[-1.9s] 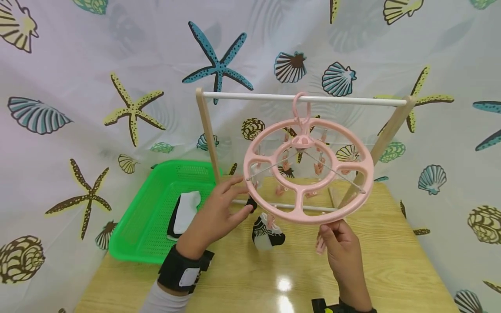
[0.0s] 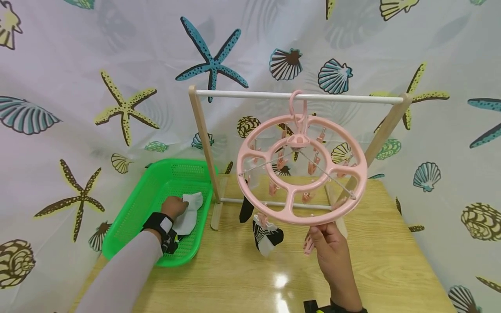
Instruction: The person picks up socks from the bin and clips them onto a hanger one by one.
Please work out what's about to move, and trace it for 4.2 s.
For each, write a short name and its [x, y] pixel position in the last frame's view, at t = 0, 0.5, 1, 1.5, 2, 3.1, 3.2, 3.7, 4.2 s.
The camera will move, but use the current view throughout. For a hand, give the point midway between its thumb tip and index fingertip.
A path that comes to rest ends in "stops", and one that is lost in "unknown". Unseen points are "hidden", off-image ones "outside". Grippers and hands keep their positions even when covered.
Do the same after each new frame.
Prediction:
white sock: [189, 214] [197, 208] [219, 207] [269, 250] [288, 250] [291, 258] stops
left hand: [188, 203] [201, 199] [220, 208] [267, 246] [287, 246] [289, 239] [288, 238] [295, 218] [292, 219]
right hand: [309, 225] [308, 226] [308, 225] [305, 225] [304, 226] [299, 230] [299, 229] [292, 229] [293, 229]

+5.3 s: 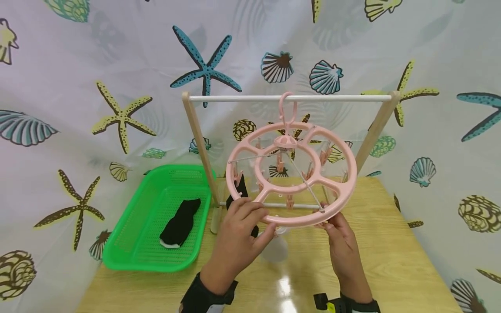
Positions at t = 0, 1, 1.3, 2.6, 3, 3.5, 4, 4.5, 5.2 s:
pink round clip hanger: [289, 170] [284, 168] [282, 166] [294, 163] [299, 163] [296, 164] stops
plain black sock: [181, 223] [181, 223] [181, 223] [182, 224] [185, 222] [187, 220] [188, 215] [199, 223] [275, 251]
left hand: [273, 216] [267, 216] [264, 216] [191, 202] [185, 205] [190, 208] [191, 197] [201, 214] [274, 241]
right hand: [322, 209] [314, 226] [312, 224] [306, 227] [308, 226] [308, 227] [308, 226] [306, 226] [302, 227]

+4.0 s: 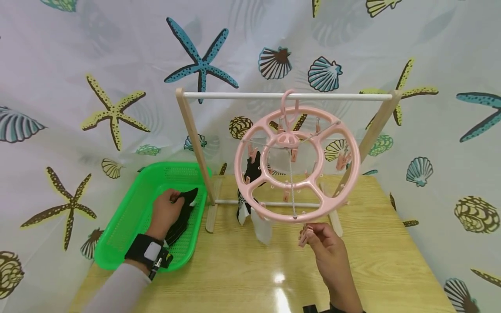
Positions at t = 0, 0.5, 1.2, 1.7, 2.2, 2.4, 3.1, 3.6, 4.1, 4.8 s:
pink round clip hanger: [295, 162] [294, 163] [293, 164] [294, 164] [291, 163] [293, 163] [294, 163] [291, 165] [289, 166] [289, 170]
plain black sock: [182, 214] [194, 222] [272, 253] [283, 257] [282, 259] [280, 261] [282, 262] [287, 262] [264, 244] [264, 244]
left hand: [186, 195] [196, 213] [271, 240] [285, 240] [280, 239] [278, 240] [271, 216] [272, 215] [268, 213] [262, 211]
right hand: [305, 225] [303, 226] [299, 226] [297, 227] [294, 223] [294, 223] [296, 224] [296, 223] [304, 223] [332, 200]

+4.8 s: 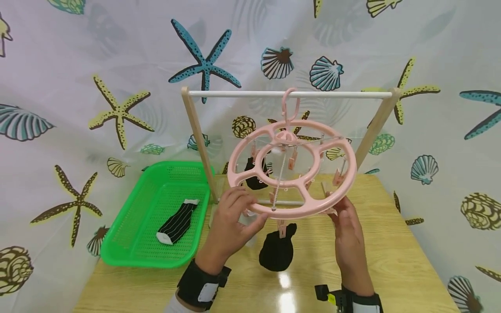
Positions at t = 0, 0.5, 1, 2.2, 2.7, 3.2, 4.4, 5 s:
black pinstriped sock with white toe and cuff: [178, 223] [178, 223] [178, 223] [178, 223] [179, 226] [181, 225] [198, 204] [242, 237]
left hand: [264, 208] [260, 206] [257, 204] [229, 212] [192, 201] [189, 207] [207, 201] [254, 239]
right hand: [335, 197] [322, 202] [318, 208] [310, 216] [309, 218] [308, 219] stops

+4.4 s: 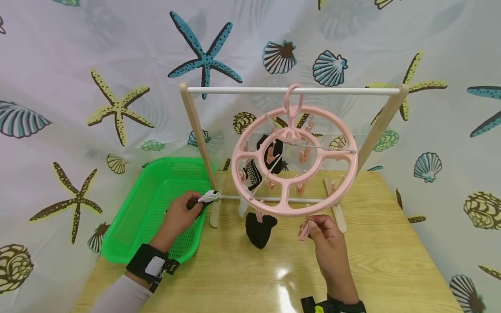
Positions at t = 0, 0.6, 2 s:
black pinstriped sock with white toe and cuff: [199, 202] [243, 236] [286, 246]
left hand: [208, 199] [255, 237] [292, 233]

